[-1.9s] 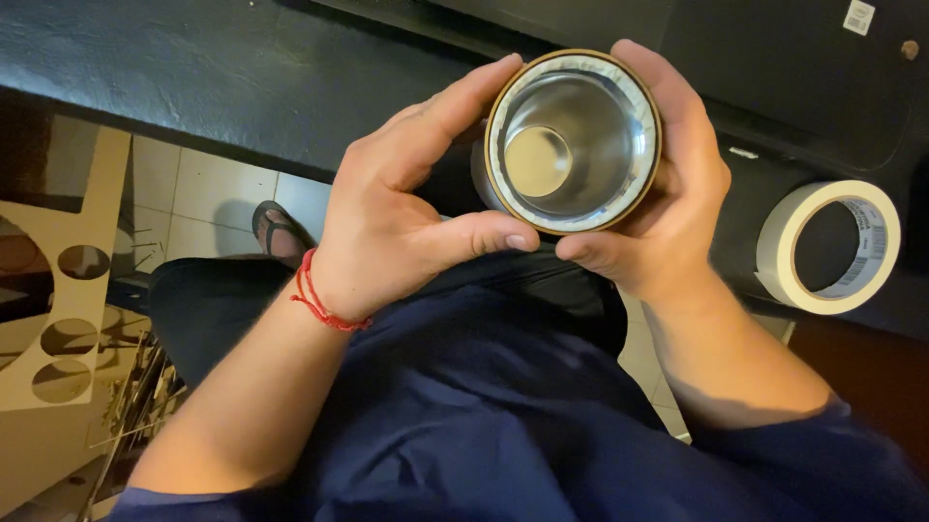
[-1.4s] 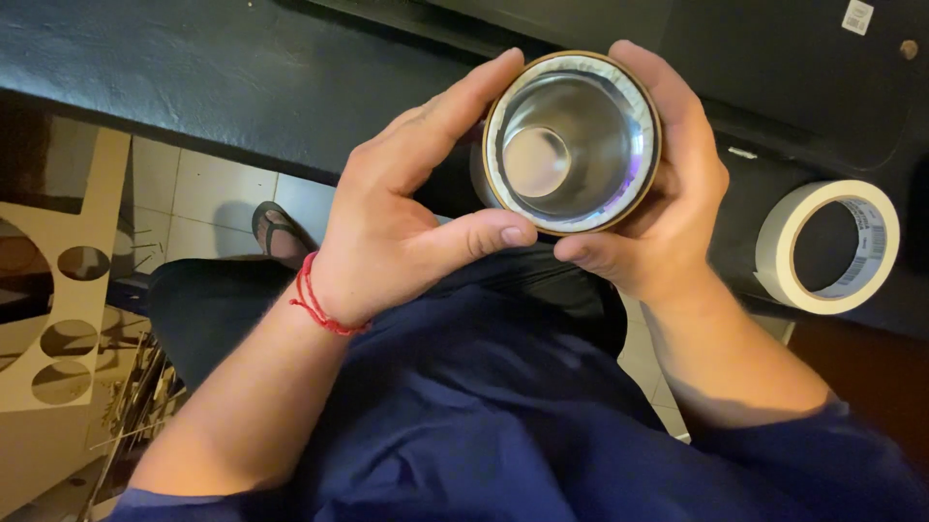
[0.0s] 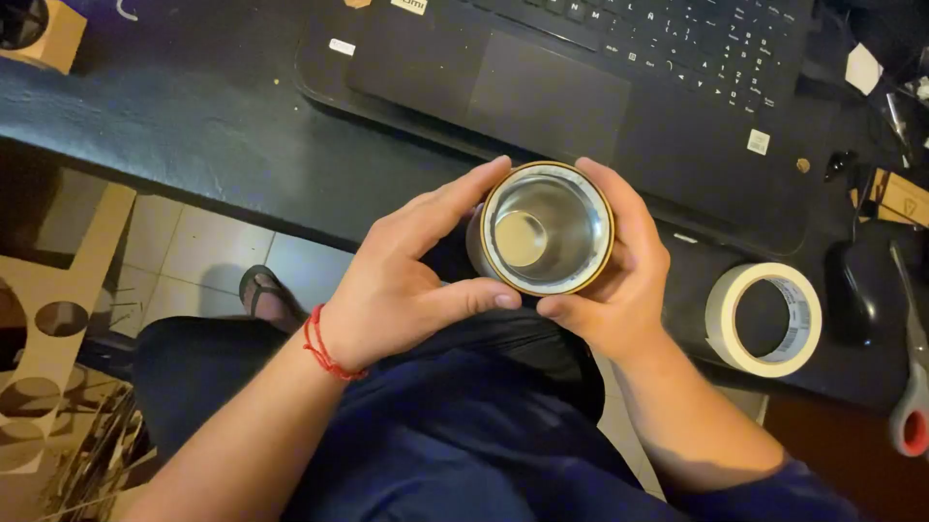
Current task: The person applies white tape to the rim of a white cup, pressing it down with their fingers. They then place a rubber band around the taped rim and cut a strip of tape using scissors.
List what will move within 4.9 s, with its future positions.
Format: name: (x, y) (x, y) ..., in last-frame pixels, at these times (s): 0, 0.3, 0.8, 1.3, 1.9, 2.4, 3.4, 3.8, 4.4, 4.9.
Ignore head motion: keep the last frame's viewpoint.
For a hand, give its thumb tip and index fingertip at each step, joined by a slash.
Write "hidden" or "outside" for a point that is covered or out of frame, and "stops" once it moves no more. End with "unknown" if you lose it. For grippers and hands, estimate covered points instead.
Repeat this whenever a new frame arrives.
white metal cup: (541, 231) (543, 230) (543, 231) (543, 231) (542, 233) (542, 232) (547, 245) stops
thin brown ring (rubber band): (547, 229) (549, 229) (546, 231) (547, 231) (547, 231) (546, 230) (547, 249) (548, 253) (542, 246) (543, 245)
left hand: (517, 304)/(500, 166) (519, 302)/(504, 169) (518, 302)/(501, 169) (521, 305)/(505, 170) (525, 281)/(507, 172) (523, 279)/(502, 173) (506, 286)/(503, 195) (507, 284)/(505, 199) (487, 303)/(506, 189) (493, 307)/(503, 185)
right hand: (543, 303)/(591, 167) (544, 303)/(591, 170) (545, 303)/(591, 171) (541, 309)/(591, 170) (540, 320)/(589, 171) (536, 317)/(588, 172) (517, 304)/(595, 193) (522, 304)/(597, 198) (514, 312)/(598, 197) (508, 302)/(603, 195)

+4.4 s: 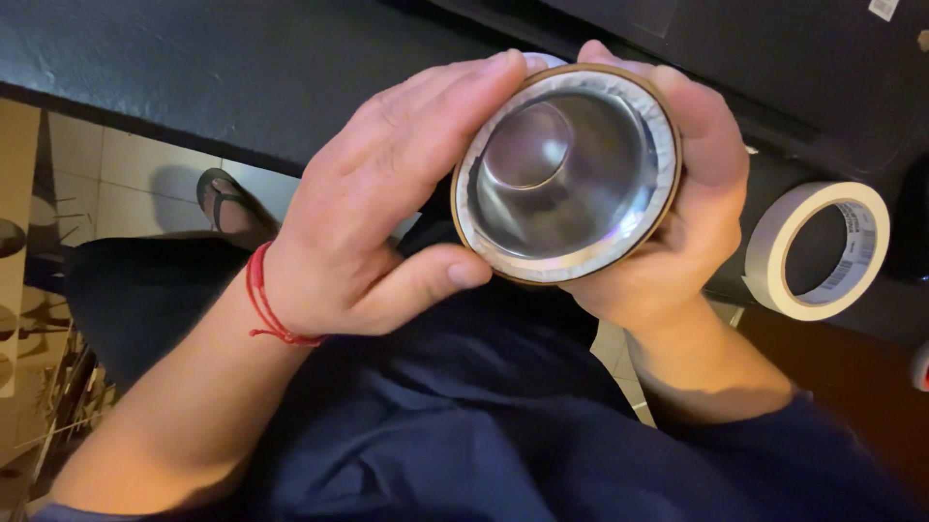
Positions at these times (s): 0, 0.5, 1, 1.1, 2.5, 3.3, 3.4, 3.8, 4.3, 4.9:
white metal cup: (563, 170) (565, 169) (564, 168) (563, 169) (616, 131) (575, 211) stops
thin brown ring (rubber band): (566, 174) (566, 171) (565, 167) (563, 168) (391, 113) (375, 131) stops
roll of white tape: (817, 251) (817, 251) (817, 251) (817, 251) (817, 251) (723, 334) (606, 380) (526, 374) (516, 367) (553, 338)
strip of white tape: hidden hidden hidden hidden hidden hidden hidden (389, 435) (388, 486) (165, 305)
left hand: (476, 275)/(511, 72) (485, 278)/(506, 64) (518, 311)/(503, 61) (529, 310)/(503, 61) (404, 195)/(317, 34) (423, 499)/(418, 413) outside/(500, 462) (306, 423)/(301, 427) (374, 479)/(304, 408) (82, 364)/(113, 321)
right hand: (514, 260)/(667, 87) (506, 246)/(675, 83) (502, 235)/(676, 77) (502, 230)/(672, 77) (552, 190)/(842, 20) (684, 420)/(702, 385) (589, 476)/(606, 428) (498, 442)/(492, 384) (463, 441)/(473, 438) (546, 381)/(534, 388)

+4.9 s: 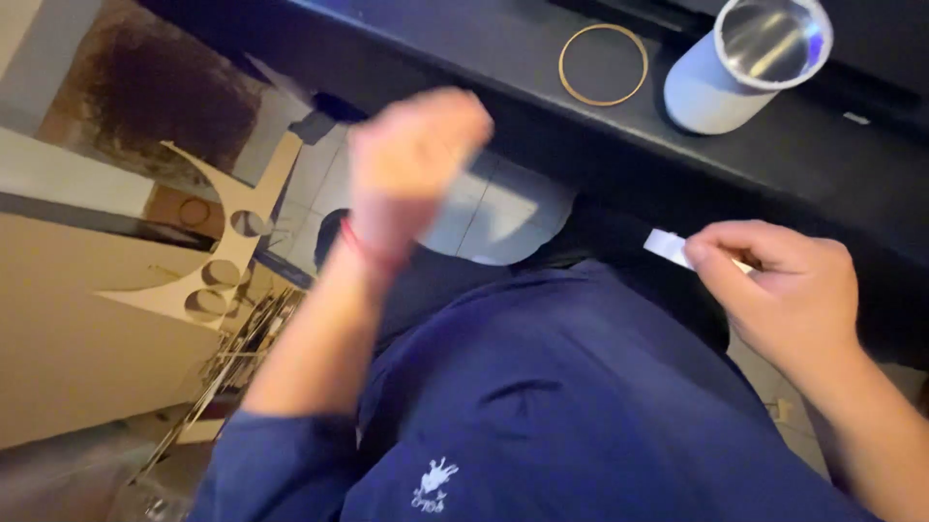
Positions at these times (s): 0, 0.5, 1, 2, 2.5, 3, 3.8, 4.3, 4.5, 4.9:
roll of white tape: (697, 254) (670, 288) (639, 264) (740, 270) (902, 245) (894, 176) stops
grey and red scissors: outside outside outside outside outside outside outside outside outside (825, 359)
strip of white tape: (467, 146) (393, 62) (397, 55) stops
strip of white tape: hidden hidden hidden (648, 280) (587, 257) (532, 236) (485, 212) (484, 208) (471, 184) (492, 159)
left hand: (462, 125)/(479, 109) (380, 23)/outside (422, 24)/(384, 50) (640, 299)/(649, 242) (677, 349)/(706, 334) (532, 225)/(537, 160) (492, 213)/(485, 177) (477, 198)/(468, 188) (476, 202)/(450, 142) (489, 177)/(450, 82)
right hand: (700, 246)/(688, 257) (664, 285)/(657, 289) (668, 280)/(641, 246) (686, 293)/(691, 306) (872, 251)/(854, 265) (809, 211)/(851, 184) outside outside unknown

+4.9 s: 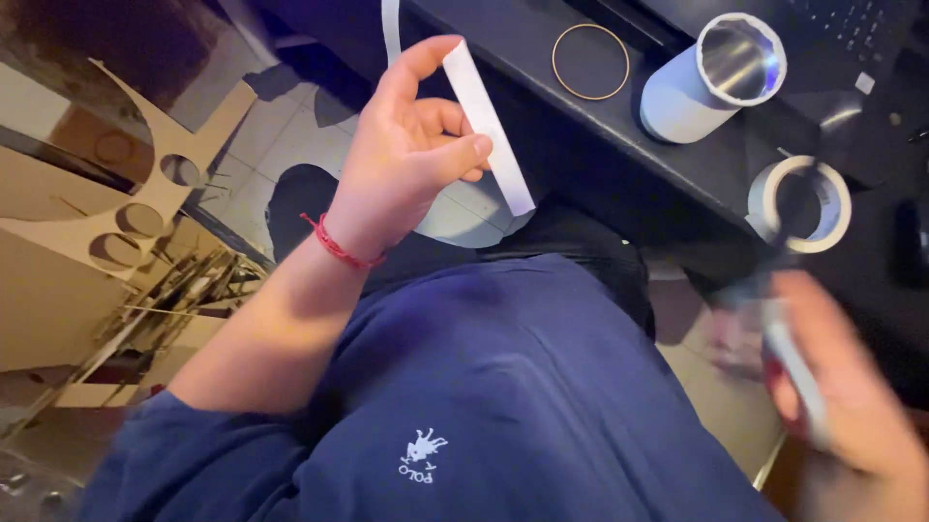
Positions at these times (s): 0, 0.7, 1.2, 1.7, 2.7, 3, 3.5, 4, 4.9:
grey and red scissors: (781, 297) (543, 243) (527, 235) (527, 230) (536, 230) (541, 234) (550, 257) (610, 151) (467, 219)
strip of white tape: (489, 128) (496, 87) (491, 95) (489, 93) (483, 94) (488, 98) (467, 88) (541, 225) (462, 88)
left hand: (486, 142)/(460, 46) (489, 98)/(446, 31) (486, 105)/(442, 62) (479, 95)/(441, 50) (462, 79)/outside (460, 74)/outside (444, 72)/outside (519, 217)/(571, 78) (466, 123)/(477, 148)
right hand: (765, 388)/(754, 294) (595, 323)/(565, 219) (580, 314)/(554, 213) (575, 306)/(552, 213) (577, 311)/(558, 223) (581, 312)/(560, 225) (614, 341)/(584, 247) (561, 203)/(595, 117) (589, 297)/(593, 181)

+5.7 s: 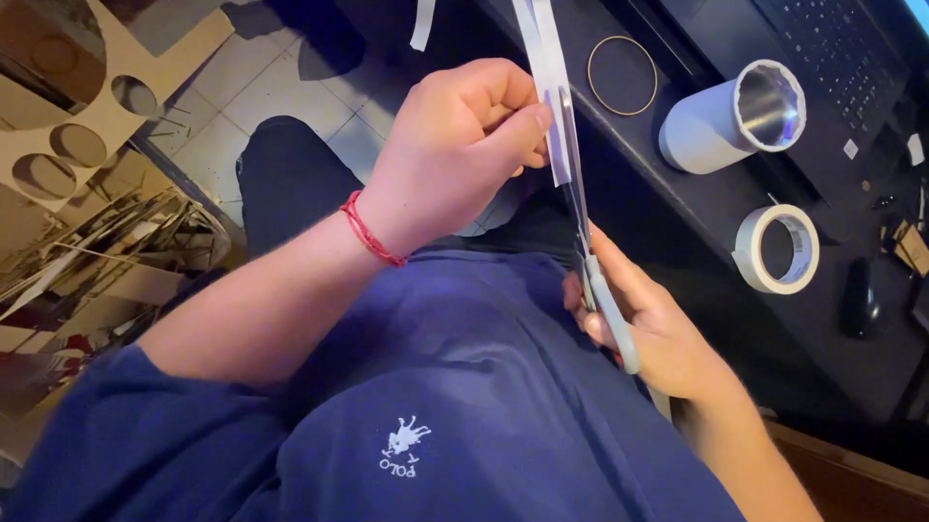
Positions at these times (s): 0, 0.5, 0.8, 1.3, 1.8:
strip of white tape: (550, 80) (537, 89) (535, 95) (539, 94) (544, 94)
left hand: (545, 111)/(530, 138) (531, 95)/(491, 141) (538, 44)/(478, 97) (538, 29)/(506, 101) (542, 31)/(521, 90)
right hand: (583, 324)/(582, 219) (578, 322)/(577, 225) (576, 326)/(575, 230) stops

